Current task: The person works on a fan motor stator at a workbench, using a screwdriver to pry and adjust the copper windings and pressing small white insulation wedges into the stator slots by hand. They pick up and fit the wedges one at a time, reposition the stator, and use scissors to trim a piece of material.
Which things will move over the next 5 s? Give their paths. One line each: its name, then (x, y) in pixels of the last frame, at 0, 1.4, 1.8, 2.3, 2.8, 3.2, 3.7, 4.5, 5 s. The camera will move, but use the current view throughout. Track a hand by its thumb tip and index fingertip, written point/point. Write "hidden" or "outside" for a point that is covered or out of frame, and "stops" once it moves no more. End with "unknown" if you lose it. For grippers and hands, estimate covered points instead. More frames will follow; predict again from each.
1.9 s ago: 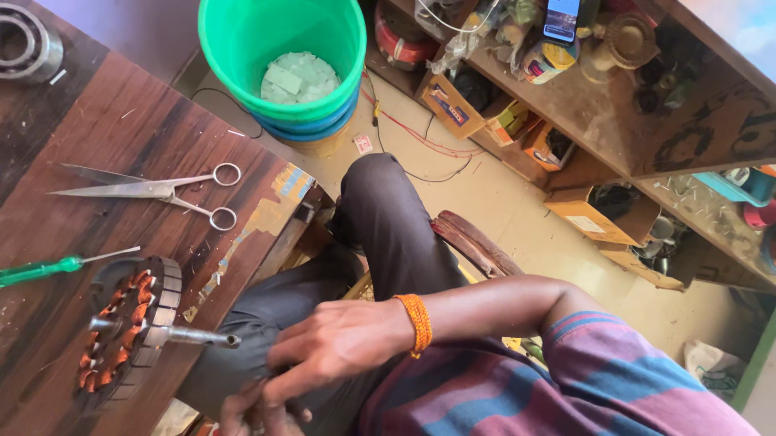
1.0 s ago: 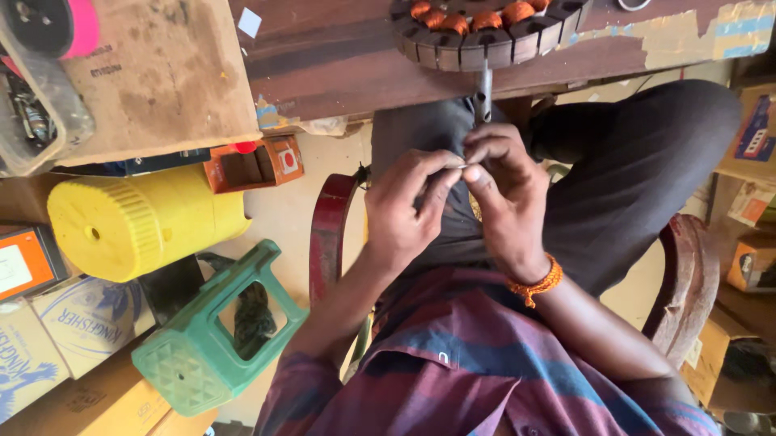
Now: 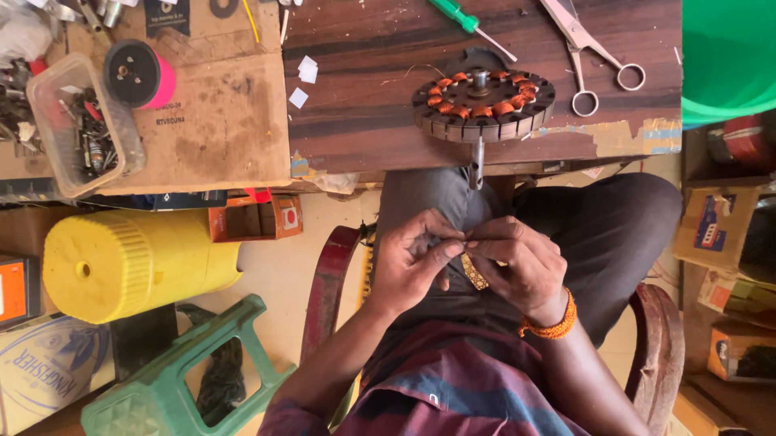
fan motor stator with copper windings: (483, 104) (483, 104) (483, 104) (483, 104) (501, 77) (501, 68) (497, 45) (498, 40) (493, 52)
small white insulation piece: (466, 241) (474, 241) (471, 275) (546, 217) (600, 213) (574, 119) (509, 70) (561, 49) (520, 59)
left hand: (458, 244)/(457, 239) (466, 261)/(471, 234) (470, 282)/(463, 276) (496, 218)/(496, 167) (505, 95)/(523, 30) (502, 82)/(517, 23) (494, 69)/(505, 3) (507, 55)/(497, 13) (509, 62)/(505, 21)
right hand: (465, 245)/(480, 245) (479, 238)/(484, 243) (479, 273)/(486, 280) (550, 221)/(549, 208) (603, 216)/(610, 203) (576, 117)/(594, 112) (524, 74)/(530, 68) (561, 54)/(581, 43) (543, 59)/(533, 53)

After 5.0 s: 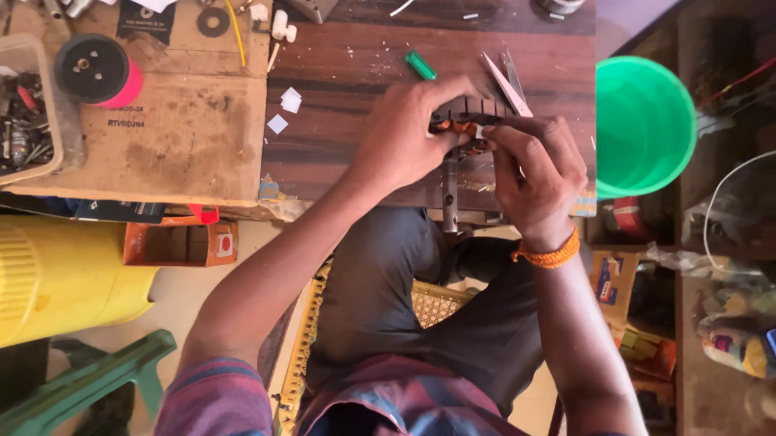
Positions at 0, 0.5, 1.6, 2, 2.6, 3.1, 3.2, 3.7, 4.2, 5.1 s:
fan motor stator with copper windings: (461, 121) (460, 123) (475, 122) (480, 114) (483, 119) (483, 119) (483, 120) (485, 120) (480, 119) (488, 149)
small white insulation piece: (481, 131) (486, 129) (489, 126) (486, 126) (492, 135) (499, 136) (499, 135) (497, 134) hidden hidden
left hand: (470, 131)/(471, 99) (467, 134)/(477, 92) (474, 137)/(470, 130) (475, 136)/(468, 111) (481, 152)/(462, 132) (482, 152)/(461, 132) (482, 152)/(463, 130) (480, 149)/(461, 134) (474, 144)/(471, 120) (461, 151)/(503, 108)
right hand: (498, 134)/(493, 128) (501, 137)/(499, 123) (499, 132)/(509, 129) (503, 135)/(507, 130) (500, 145)/(505, 139) (517, 143)/(514, 139) (516, 142)/(513, 138) (515, 139)/(511, 135) (497, 143)/(490, 134) (480, 151)/(513, 103)

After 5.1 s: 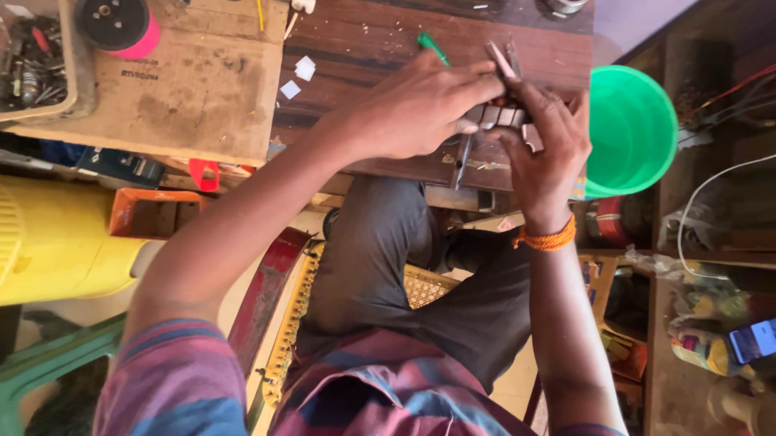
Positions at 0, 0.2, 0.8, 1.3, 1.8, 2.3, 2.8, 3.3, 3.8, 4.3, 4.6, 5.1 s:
fan motor stator with copper windings: (490, 115) (478, 123) (455, 127) (462, 123) (458, 120) (455, 124) (454, 127) (462, 124) stops
green-handled screwdriver: (436, 53) (436, 53) (436, 53) (436, 53) (436, 53) (436, 53) (436, 53) (436, 53) (483, 112) (534, 176) (522, 183) (516, 180)
left hand: (463, 125)/(504, 86) (461, 134)/(493, 91) (457, 152)/(455, 94) (454, 154)/(448, 112) (459, 153)/(455, 114) (455, 159)/(450, 116) (451, 156)/(446, 120) (454, 156)/(454, 110) (448, 158)/(457, 120) (457, 155)/(459, 121) (456, 155)/(461, 118) (461, 154)/(465, 115)
right hand: (481, 125)/(515, 78) (470, 133)/(499, 88) (454, 145)/(477, 108) (470, 135)/(484, 116) (483, 141)/(500, 103) (475, 141)/(487, 113) (467, 147)/(483, 118) (526, 59)/(509, 49) unknown

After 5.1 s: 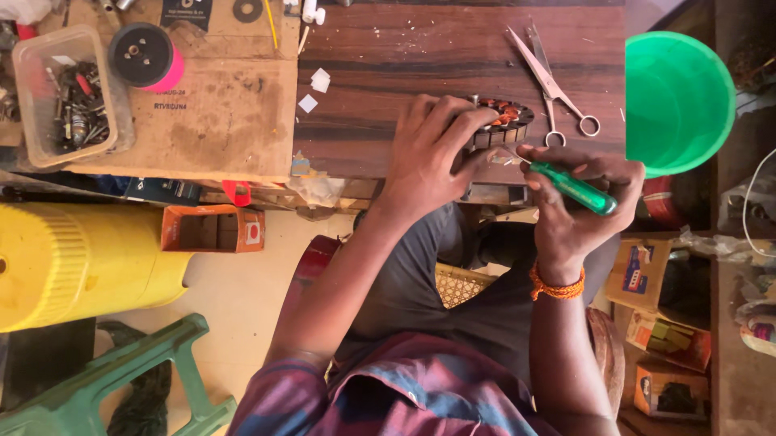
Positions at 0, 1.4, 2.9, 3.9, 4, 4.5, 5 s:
fan motor stator with copper windings: (487, 124) (432, 126) (479, 110) (485, 121) (482, 123) (486, 120) (488, 122)
green-handled screwdriver: (552, 177) (471, 176) (558, 139) (613, 123) (636, 129) (650, 171) (575, 172)
left hand: (490, 152)/(491, 113) (415, 144)/(415, 117) (467, 154)/(492, 101) (448, 145)/(465, 103) (448, 143)/(465, 113) (458, 129)/(476, 104) (463, 140)/(504, 100)
right hand: (531, 169)/(582, 173) (454, 183)/(470, 165) (530, 132)/(558, 114) (626, 120)/(622, 113) (657, 129)/(650, 122) (668, 170)/(657, 167) (561, 166)/(578, 154)

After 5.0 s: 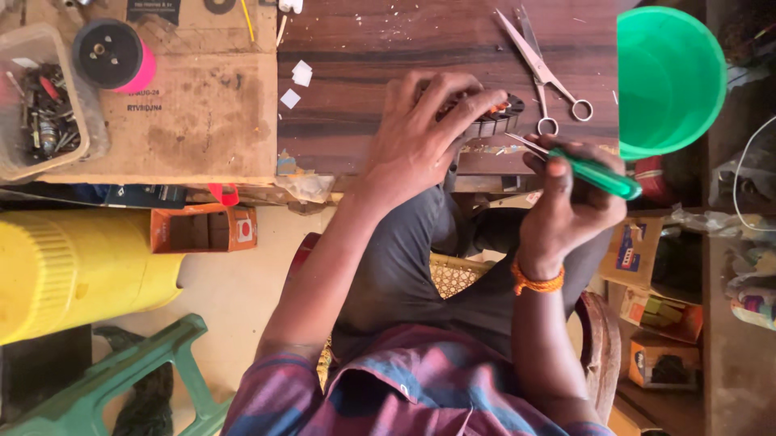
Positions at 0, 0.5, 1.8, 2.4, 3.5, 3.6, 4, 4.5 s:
fan motor stator with copper windings: (480, 115) (488, 111) (477, 118) (477, 125) (500, 115) (500, 112) (472, 135) (472, 135)
green-handled screwdriver: (572, 165) (544, 162) (533, 167) (629, 86) (469, 55) stops
small white insulation piece: (290, 98) (290, 98) (290, 98) (290, 98) (290, 98) (290, 98) (290, 98) (317, 121)
left hand: (454, 134)/(496, 92) (453, 131)/(503, 98) (466, 135)/(500, 96) (462, 129)/(486, 90) (470, 137)/(486, 88) (470, 135)/(484, 92) (433, 128)/(419, 67) (328, 159)/(305, 117)
right hand: (558, 159)/(575, 145) (527, 159)/(543, 146) (510, 155)/(523, 145) (627, 79)/(604, 88) (495, 133)/(500, 78) (492, 135)/(494, 81) (530, 126)/(568, 81) (572, 137)/(590, 118)

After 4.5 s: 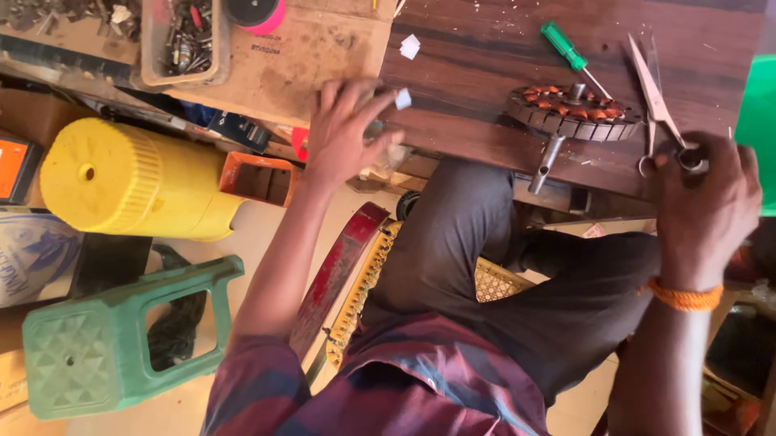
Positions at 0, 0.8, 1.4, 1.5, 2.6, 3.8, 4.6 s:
steel scissors: (656, 109) (763, 199) (513, 281) (513, 286) (508, 276) (685, 98) (686, 103)
small white insulation piece: (403, 98) (463, 177) (510, 238) (504, 243) (499, 240) (495, 231) (530, 253)
left hand: (403, 136)/(394, 91) (530, 204)/(537, 192) (510, 234)/(512, 232) (506, 237)/(505, 236) (502, 237)/(499, 238) (487, 230)/(493, 228) (516, 256)/(518, 251)
right hand: (662, 171)/(689, 154) (632, 206)/(654, 177) (499, 362)/(484, 311) (495, 362)/(482, 311) (495, 357)/(483, 312) (675, 163)/(668, 150) (536, 258)/(545, 258)

